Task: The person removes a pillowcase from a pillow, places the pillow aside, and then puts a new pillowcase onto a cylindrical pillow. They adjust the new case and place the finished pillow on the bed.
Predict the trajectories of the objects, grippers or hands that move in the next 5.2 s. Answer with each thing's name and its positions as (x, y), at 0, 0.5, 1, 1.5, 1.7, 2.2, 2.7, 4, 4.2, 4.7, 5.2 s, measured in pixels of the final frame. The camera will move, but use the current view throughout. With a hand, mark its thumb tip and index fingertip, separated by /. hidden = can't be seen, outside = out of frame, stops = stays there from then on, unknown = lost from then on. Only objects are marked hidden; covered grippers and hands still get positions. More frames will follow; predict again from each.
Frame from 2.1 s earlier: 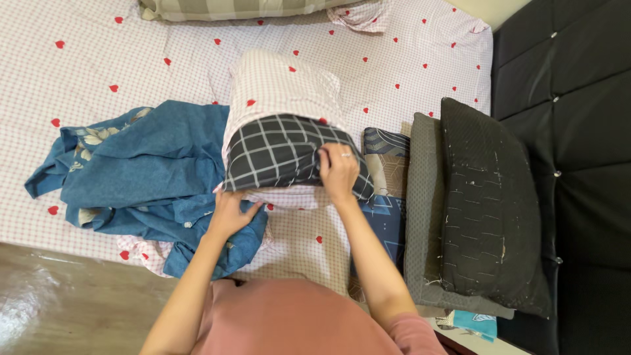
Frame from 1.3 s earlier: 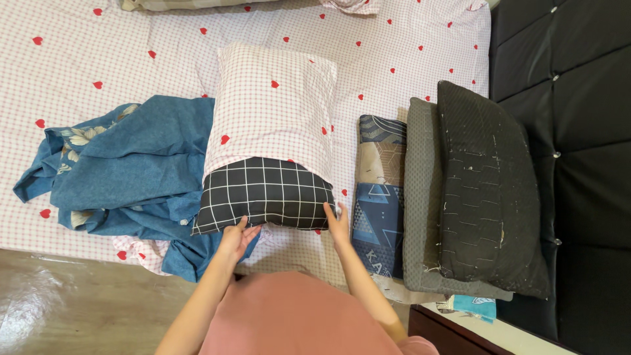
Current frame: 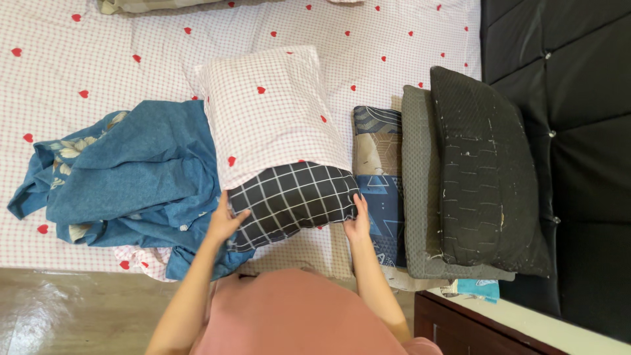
black pillow with white grid pattern: (293, 201) (303, 203) (349, 175) (389, 184) (365, 180) (314, 184) (316, 169) (332, 157) (337, 164) (330, 161) (330, 161)
pink checked pillowcase with red hearts: (271, 113) (272, 119) (275, 120) (276, 127) (235, 131) (201, 172) (202, 171) (223, 174) (228, 177) (219, 173) (224, 179)
left hand: (250, 210)/(228, 187) (270, 218)/(244, 195) (229, 186)/(234, 188) (150, 145)/(178, 135) (115, 147)/(129, 129) (105, 218)/(113, 208) (105, 221)/(117, 207) (123, 229)/(135, 229) (126, 204)/(123, 203) (179, 186)/(173, 191) (157, 181)/(160, 189)
right hand: (356, 197)/(356, 191) (313, 196)/(302, 200) (347, 189)/(350, 179) (385, 217)/(379, 199) (360, 203)/(358, 188) (325, 200)/(335, 195) (324, 200)/(322, 198) (350, 186)/(357, 184) (349, 202)/(367, 200) (277, 187)/(287, 176) (323, 189)/(317, 185)

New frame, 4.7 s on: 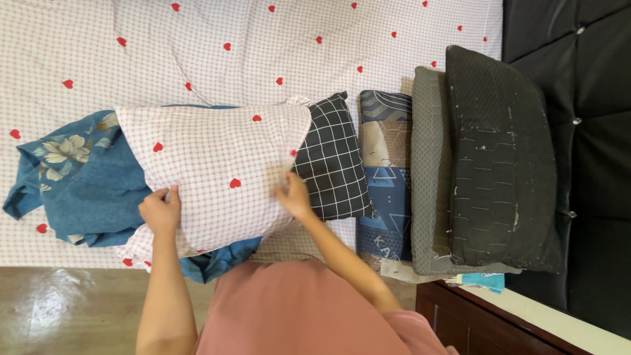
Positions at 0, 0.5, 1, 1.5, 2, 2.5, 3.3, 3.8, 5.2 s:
black pillow with white grid pattern: (332, 160) (332, 160) (337, 151) (329, 147) (330, 154) (341, 171) (357, 169) (352, 156) (381, 167)
left hand: (176, 187)/(169, 192) (151, 183)/(156, 190) (166, 153)/(141, 150) (261, 125)/(260, 121) (264, 116)/(262, 107) (280, 128)/(279, 130) (229, 99)/(228, 95) (158, 132)/(131, 125) (55, 149)/(80, 165)
right hand: (278, 186)/(288, 174) (327, 188)/(320, 184) (305, 170)/(305, 157) (284, 131)/(282, 120) (272, 133)/(275, 128) (283, 146)/(284, 143) (314, 163)/(322, 151) (308, 148)/(317, 138) (335, 162)/(343, 142)

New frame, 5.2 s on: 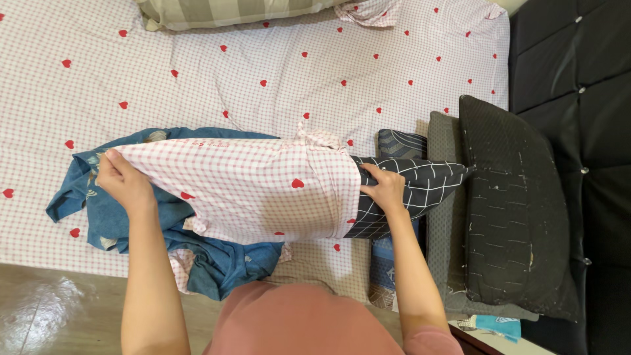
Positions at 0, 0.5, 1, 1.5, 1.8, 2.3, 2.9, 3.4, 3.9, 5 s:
black pillow with white grid pattern: (399, 192) (409, 192) (412, 194) (414, 193) (409, 189) (383, 143) (354, 135) (354, 135) (351, 135) (332, 78)
pink checked pillowcase with red hearts: (251, 187) (253, 185) (254, 185) (247, 183) (254, 173) (245, 174) (249, 166) (246, 162) (242, 168) (223, 187)
left hand: (111, 150)/(128, 167) (106, 147)/(123, 163) (105, 148)/(121, 164) (84, 150)/(102, 165) (114, 181)/(128, 168) (211, 212)/(226, 209) (240, 210)/(235, 214) (253, 203)/(261, 207) (240, 213)/(233, 210) (189, 251)/(189, 254)
right hand: (355, 185)/(364, 166) (361, 186)/(370, 168) (361, 187)/(371, 170) (364, 186)/(374, 172) (359, 174)/(364, 169) (328, 129)/(333, 122) (337, 192)/(348, 189) (295, 211)/(299, 198) (347, 173)/(327, 187) (345, 109)/(348, 104)

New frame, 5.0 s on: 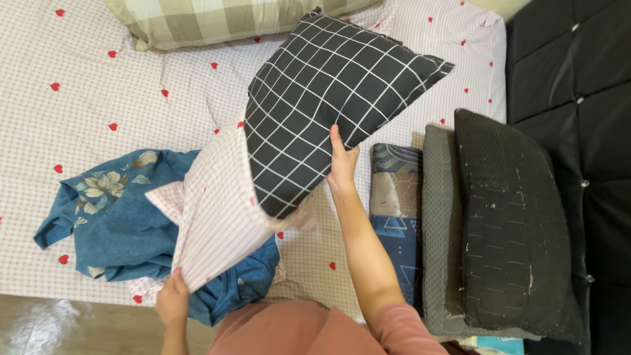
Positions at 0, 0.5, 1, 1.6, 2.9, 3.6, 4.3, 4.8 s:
black pillow with white grid pattern: (320, 99) (308, 108) (311, 118) (314, 123) (320, 145) (321, 168) (329, 169) (323, 168)
pink checked pillowcase with red hearts: (215, 202) (218, 205) (222, 184) (227, 190) (217, 229) (183, 220) (249, 188) (249, 188)
left hand: (179, 269)/(180, 272) (204, 270)/(203, 279) (286, 228)/(267, 202) (253, 242)/(254, 242) (247, 234)/(236, 209) (206, 223)/(204, 210) (282, 213)/(261, 210) (265, 209)/(280, 214)
right hand: (335, 128)/(339, 121) (343, 137)/(355, 145) (293, 203)/(288, 208) (307, 191)/(304, 204) (343, 200)/(341, 199) (347, 230)/(341, 230) (345, 221)/(365, 215) (334, 233)/(341, 212)

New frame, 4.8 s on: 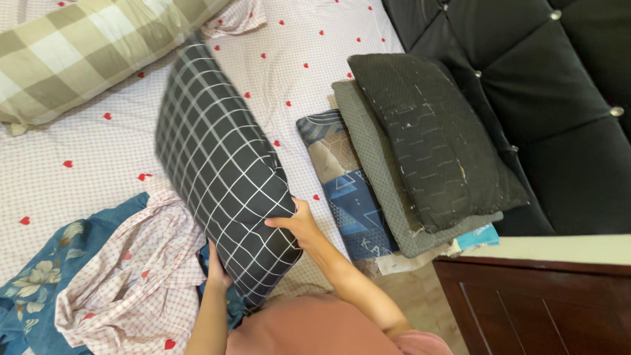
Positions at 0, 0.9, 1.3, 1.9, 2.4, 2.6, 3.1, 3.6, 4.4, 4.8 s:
black pillow with white grid pattern: (227, 173) (494, 127) (498, 120) (508, 128) (485, 118) stops
green checked cylindrical pillow: (94, 51) (94, 51) (94, 51) (94, 51) (94, 51) (94, 51) (94, 51) (94, 51) outside (35, 11)
left hand: (211, 238)/(232, 236) (424, 180)/(412, 155) (445, 193)/(429, 165) (430, 213)/(435, 207) (330, 205)/(338, 200) (273, 197)/(279, 191) (146, 196)/(151, 189) (102, 144)/(76, 133) (42, 145)/(22, 144) (70, 163)/(71, 174)
right hand: (268, 225)/(269, 204) (582, 192)/outside (499, 186)/(530, 172) (448, 209)/(464, 190) (338, 216)/(345, 200) (287, 211)/(287, 195) (196, 193)/(187, 169) (166, 164)/(159, 144) (149, 139)/(144, 121) (160, 155)/(158, 141)

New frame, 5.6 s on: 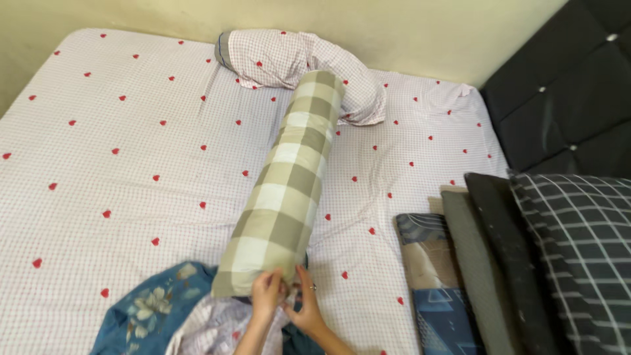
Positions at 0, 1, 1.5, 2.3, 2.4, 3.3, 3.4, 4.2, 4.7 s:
green checked cylindrical pillow: (288, 182) (320, 246) (307, 260) (334, 276) (332, 276) (299, 276) (299, 273) (320, 248) (324, 268)
left hand: (279, 271)/(282, 284) outside outside outside outside outside outside outside/(333, 345) outside
right hand: (282, 302)/(301, 266) (370, 353)/(369, 351) outside outside outside (288, 343)/(286, 323) (292, 350)/(291, 332) outside outside

